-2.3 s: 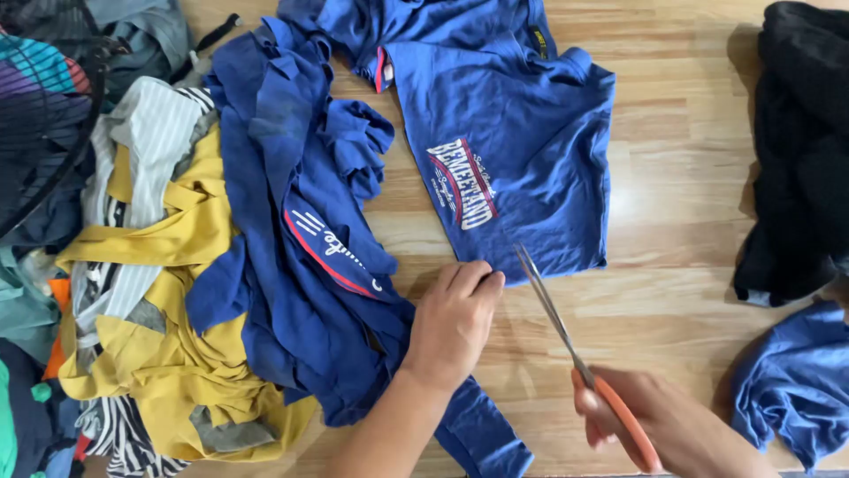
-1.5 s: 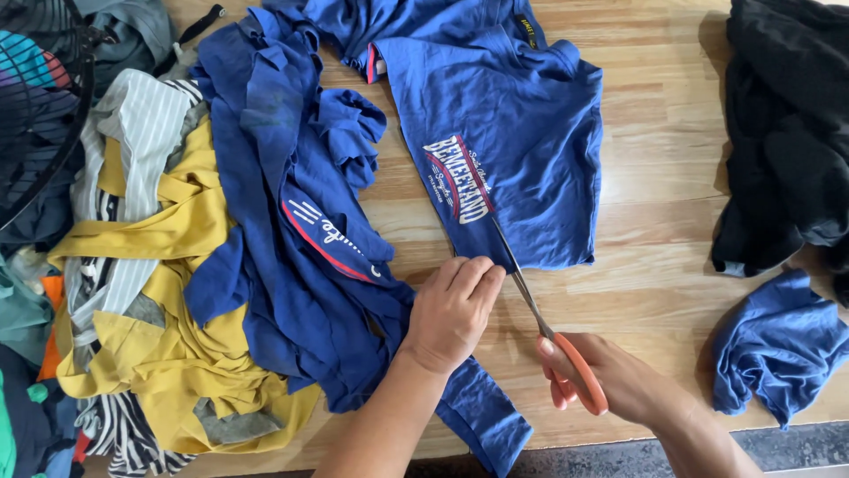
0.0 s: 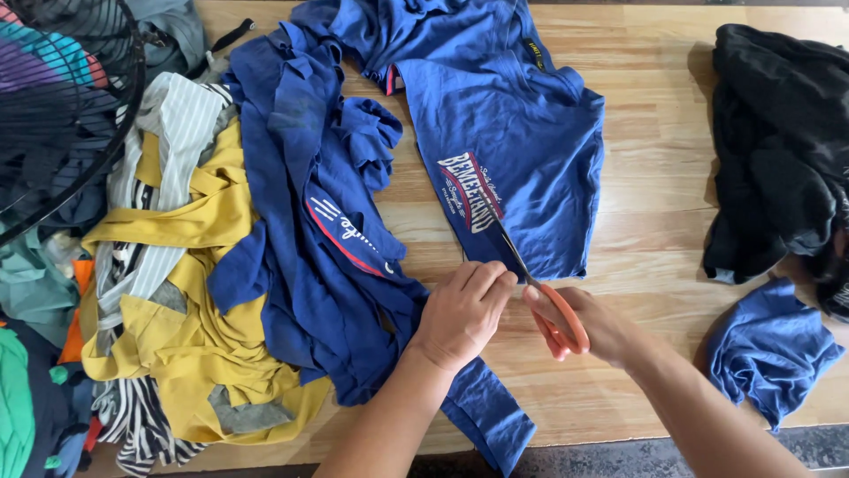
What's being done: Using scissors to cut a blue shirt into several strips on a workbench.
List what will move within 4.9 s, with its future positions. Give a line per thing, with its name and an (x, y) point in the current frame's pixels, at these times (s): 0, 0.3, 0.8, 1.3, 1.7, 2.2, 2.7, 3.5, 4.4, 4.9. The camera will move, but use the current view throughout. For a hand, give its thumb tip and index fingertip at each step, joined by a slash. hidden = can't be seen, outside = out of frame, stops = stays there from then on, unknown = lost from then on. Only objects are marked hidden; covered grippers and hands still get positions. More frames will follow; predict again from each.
orange-handled scissors: (532, 283) (528, 277) (517, 254) (512, 240) (508, 230) (496, 211) (597, 227) (627, 372) (562, 329) (543, 299)
blue T-shirt: (501, 139) (500, 142) (499, 138) (501, 133) (503, 128) (505, 124) (503, 130) (539, 189) (530, 190) (524, 188)
left hand: (504, 291)/(510, 279) (502, 293)/(508, 278) (509, 296)/(508, 286) (510, 297)/(510, 288) (512, 302)/(511, 295) (512, 305)/(510, 303) (497, 269)/(500, 257) (514, 323)/(517, 308) (526, 341)/(533, 321) (528, 348)/(538, 328)
right hand: (528, 288)/(552, 336) (524, 275)/(545, 327) (512, 250)/(535, 310) (505, 230)/(527, 286) (496, 224)/(525, 273) (486, 207)/(515, 258) (595, 256)/(571, 274) (629, 373)/(637, 413) (549, 338)/(576, 376) (532, 309)/(555, 349)

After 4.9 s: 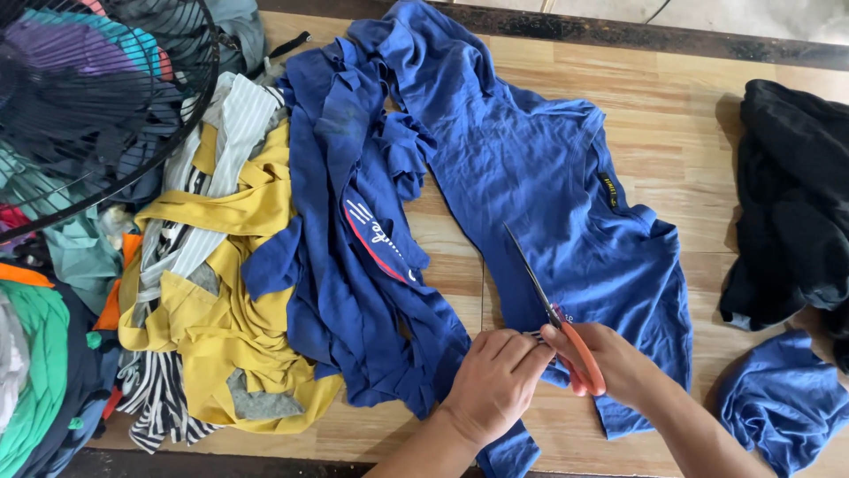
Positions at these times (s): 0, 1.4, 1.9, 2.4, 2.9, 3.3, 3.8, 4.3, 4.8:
orange-handled scissors: (556, 321) (535, 260) (525, 249) (515, 231) (572, 129) (642, 196) (678, 336) (591, 381) (561, 351)
blue T-shirt: (547, 212) (547, 199) (544, 196) (545, 195) (521, 189) (559, 199) (589, 273) (599, 280) (595, 281)
left hand: (539, 365)/(550, 347) (545, 382)/(546, 369) (548, 383)/(546, 374) (549, 394)/(545, 384) (509, 255)/(505, 219) (515, 290)/(501, 245) (563, 367)/(555, 339) (528, 327)/(523, 323) (527, 330)/(524, 325)
right hand: (545, 330)/(564, 373) (532, 258)/(545, 305) (520, 248)/(546, 297) (505, 230)/(537, 279) (559, 161)/(541, 182) (619, 223)/(597, 222) (673, 363)/(673, 365) (600, 394)/(624, 441) (548, 355)/(562, 401)

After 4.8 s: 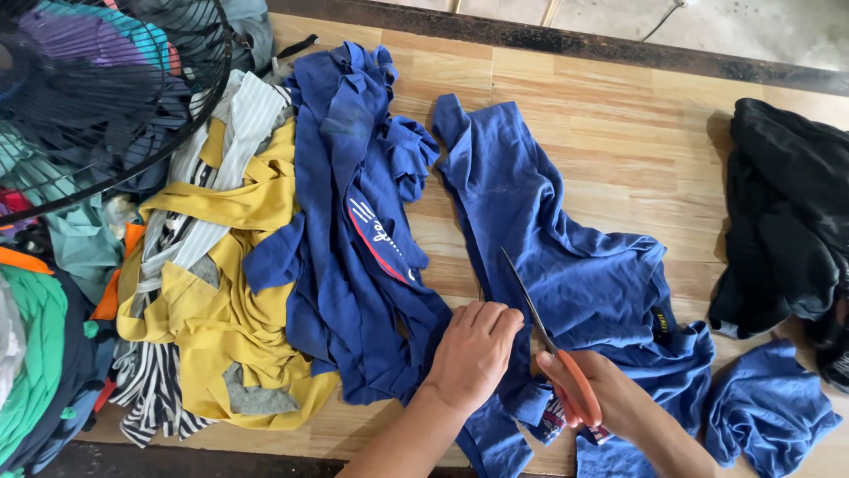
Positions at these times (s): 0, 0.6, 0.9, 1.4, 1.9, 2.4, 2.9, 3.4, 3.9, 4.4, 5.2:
orange-handled scissors: (550, 348) (543, 323) (542, 316) (535, 297) (526, 281) (519, 265) (513, 255) (558, 294) (562, 275) (539, 268) (526, 272)
blue T-shirt: (584, 279) (580, 274) (581, 275) (576, 271) (575, 268) (579, 262) (586, 263) (597, 274) (558, 254) (529, 246) (523, 243)
left hand: (518, 327)/(515, 321) (512, 335)/(519, 320) (514, 338)/(520, 321) (512, 338)/(517, 324) (510, 338)/(517, 325) (511, 341)/(517, 330) (511, 344)/(513, 334) (504, 338)/(477, 327) (490, 312)/(486, 300) (485, 319)/(481, 313) (486, 322)/(480, 314)
right hand: (538, 351)/(551, 398) (539, 322)/(540, 372) (539, 316)/(538, 356) (527, 297)/(542, 342) (523, 280)/(538, 325) (516, 262)/(538, 308) (510, 252)/(533, 296) (571, 297)/(568, 335) (562, 296)/(568, 299) (537, 294)/(560, 297) (521, 303)/(555, 294)

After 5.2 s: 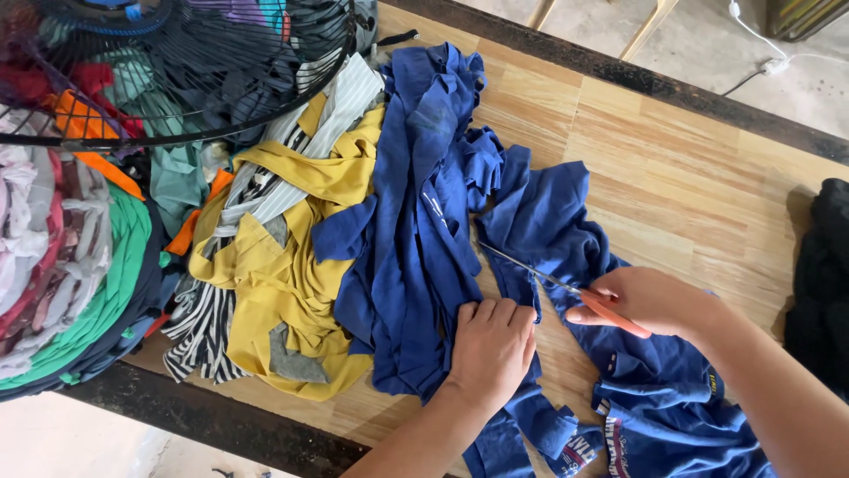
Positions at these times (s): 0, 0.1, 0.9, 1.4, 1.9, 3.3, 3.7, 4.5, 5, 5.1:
orange-handled scissors: (580, 293) (570, 294) (712, 259) (721, 269) (824, 351) outside (723, 434) (741, 382) (718, 406) (685, 383)
blue T-shirt: (586, 263) (585, 264) (644, 290) (662, 289) (662, 301) (610, 278) (625, 260) (608, 259) (593, 264) (589, 256)
blue fabric strip with printed logo: hidden hidden (538, 402) (495, 324) (503, 301) stops
left hand: (531, 333)/(528, 323) (532, 332)/(530, 325) (530, 325)/(540, 282) (457, 127)/(473, 55) (618, 221)/(603, 176) (572, 157)/(562, 116) (641, 395)/(665, 345) (560, 240)/(562, 196) (538, 181)/(538, 178) (544, 171)/(543, 161)
right hand: (570, 323)/(604, 322) (563, 324)/(597, 327) (681, 264)/(658, 287) (694, 262)/(689, 274) (807, 379)/(749, 373) outside (690, 455)/(679, 457) (709, 408)/(682, 391) (689, 427)/(664, 411) (662, 402)/(647, 389)

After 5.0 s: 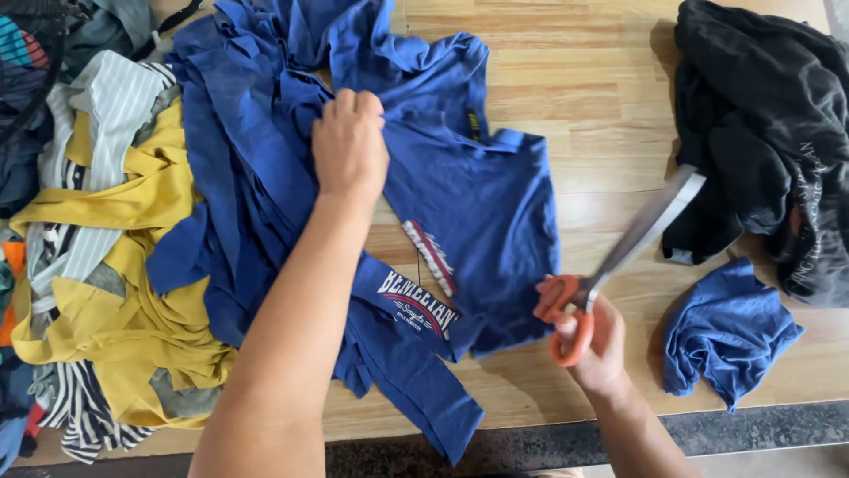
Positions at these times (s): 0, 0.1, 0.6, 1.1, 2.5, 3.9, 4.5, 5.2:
orange-handled scissors: (588, 289) (557, 277) (573, 361) (583, 455) (556, 417) (534, 367) (531, 348) (521, 332)
blue T-shirt: (464, 186) (449, 180) (447, 187) (449, 191) (447, 196) (445, 192) stops
left hand: (377, 117)/(376, 114) (369, 105)/(361, 94) (461, 365)/(442, 347) (459, 331)/(466, 320) (480, 346)/(484, 334) (487, 363)/(493, 352) (491, 373)/(500, 361) (492, 377)/(496, 363)
right hand: (561, 321)/(549, 310) (535, 305)/(531, 295) (565, 387)/(576, 394) (589, 465)/(577, 456) (552, 437)/(556, 445) (536, 380)/(540, 415) (532, 361)/(540, 390) (522, 345)/(530, 377)

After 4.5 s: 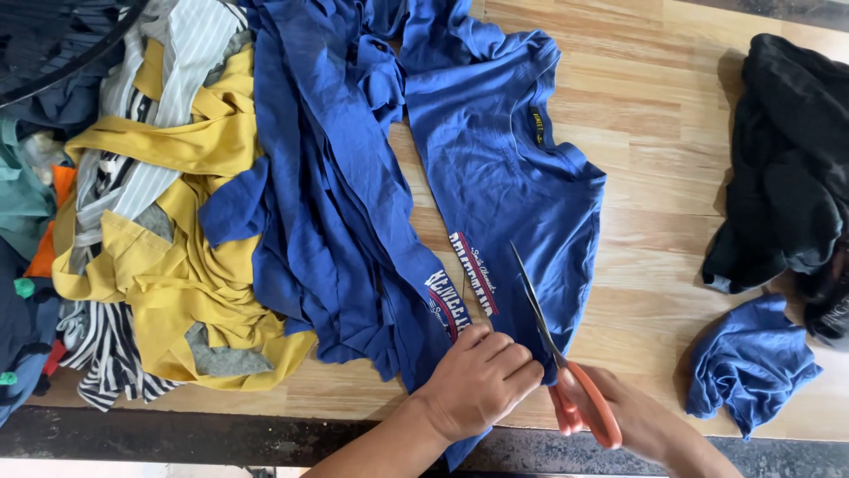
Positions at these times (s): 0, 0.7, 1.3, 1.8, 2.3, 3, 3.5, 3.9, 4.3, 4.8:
orange-handled scissors: (557, 358) (550, 341) (592, 399) (555, 373) (547, 358) (544, 343) (541, 329) (543, 328) (534, 296) (524, 262)
blue T-shirt: (504, 193) (503, 188) (511, 199) (511, 207) (509, 208) (513, 208) (518, 208) (512, 206) (522, 203) (523, 202)
left hand: (528, 381)/(538, 370) (530, 386)/(538, 373) (514, 364)/(523, 348) (523, 410)/(531, 398) (527, 423)/(535, 416) (538, 450)/(529, 448) (546, 462)/(542, 458) (527, 367)/(527, 340) (521, 358)/(522, 320) (522, 359)/(523, 323)
right hand: (560, 372)/(560, 401) (553, 355)/(551, 386) (589, 406)/(595, 439) (565, 385)/(550, 397) (549, 371)/(551, 406) (539, 353)/(551, 395) (537, 338)/(551, 379) (547, 334)/(550, 374) (531, 303)/(539, 347) (524, 265)/(528, 313)

